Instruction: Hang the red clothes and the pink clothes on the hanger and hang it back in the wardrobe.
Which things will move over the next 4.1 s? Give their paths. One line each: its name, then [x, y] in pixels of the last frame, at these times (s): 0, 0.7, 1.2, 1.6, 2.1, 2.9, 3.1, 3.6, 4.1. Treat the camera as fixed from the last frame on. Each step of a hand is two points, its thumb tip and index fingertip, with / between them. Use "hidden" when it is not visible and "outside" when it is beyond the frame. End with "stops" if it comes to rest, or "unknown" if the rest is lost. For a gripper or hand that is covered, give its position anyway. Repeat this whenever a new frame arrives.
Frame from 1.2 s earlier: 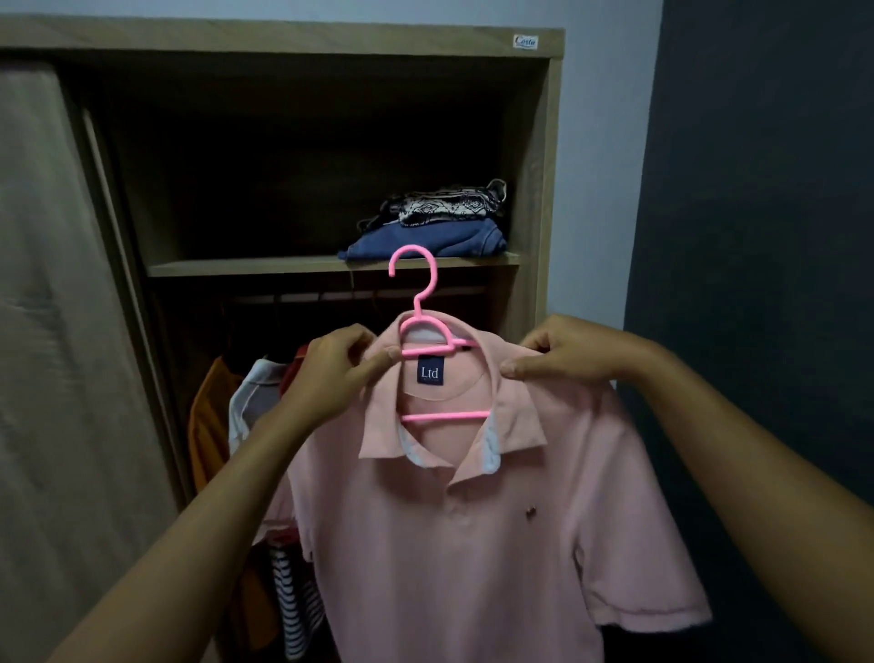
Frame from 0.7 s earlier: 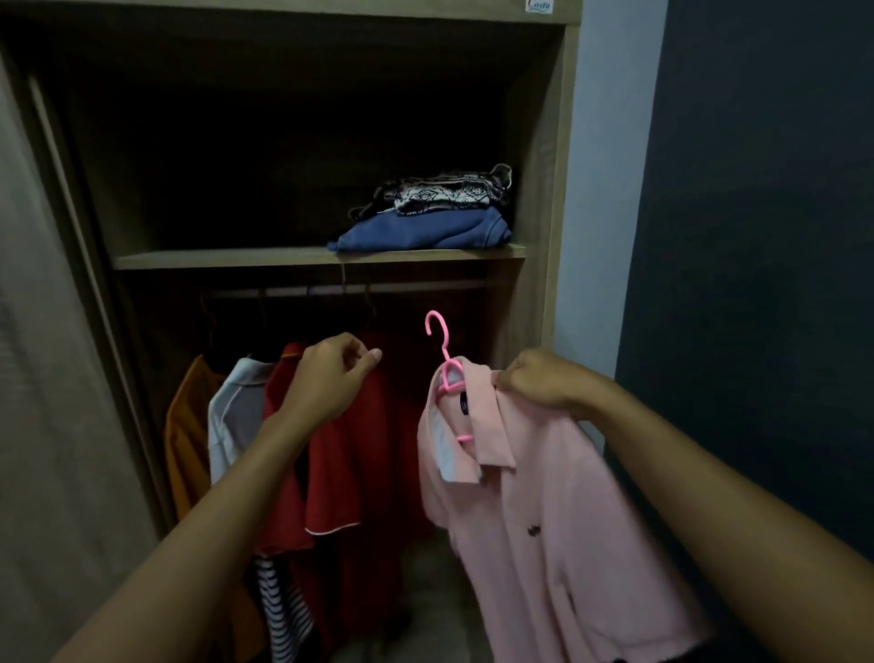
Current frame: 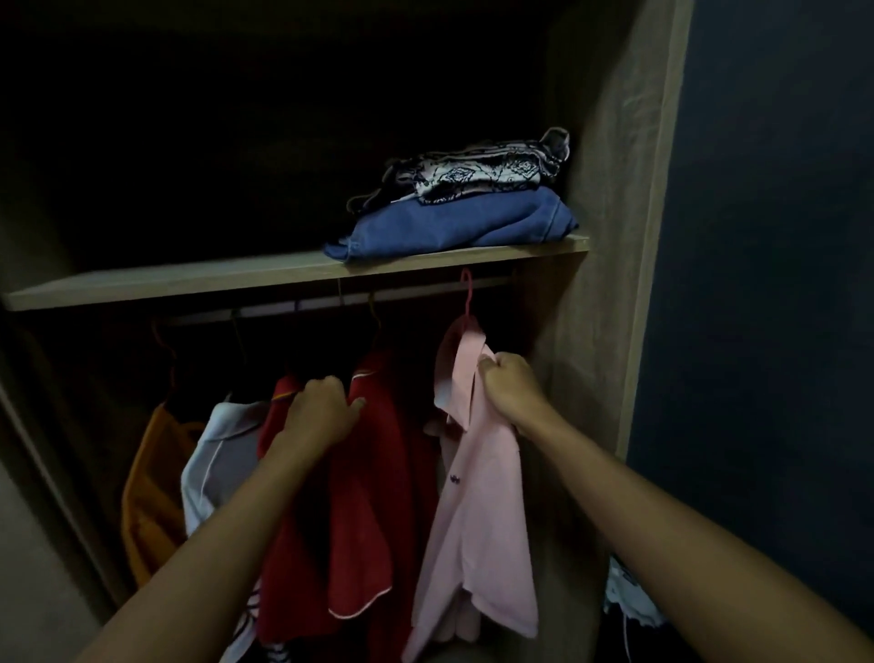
pink polo shirt on pink hanger: [475, 492] [502, 490] [471, 501] [471, 501] [471, 501] [471, 501] [471, 501] hidden hidden
wooden sliding wardrobe door: [30, 588] [30, 588] [30, 588] [30, 588] outside [52, 559] [203, 503] [386, 456] [423, 443]
red polo shirt with white trim: [371, 499] [410, 507] [403, 499] [403, 499] [403, 499] [403, 499] [403, 499] hidden hidden
left hand: [364, 398]/[336, 396] [400, 394]/[378, 407] [246, 453]/[237, 458] outside outside [189, 559]/[154, 513] [297, 540]/[275, 493] [454, 507]/[440, 461] [488, 504]/[477, 457]
right hand: [483, 356]/[483, 375] [487, 367]/[491, 385] [352, 469]/[353, 470] outside outside outside outside [541, 628]/[543, 653] [569, 621]/[571, 647]

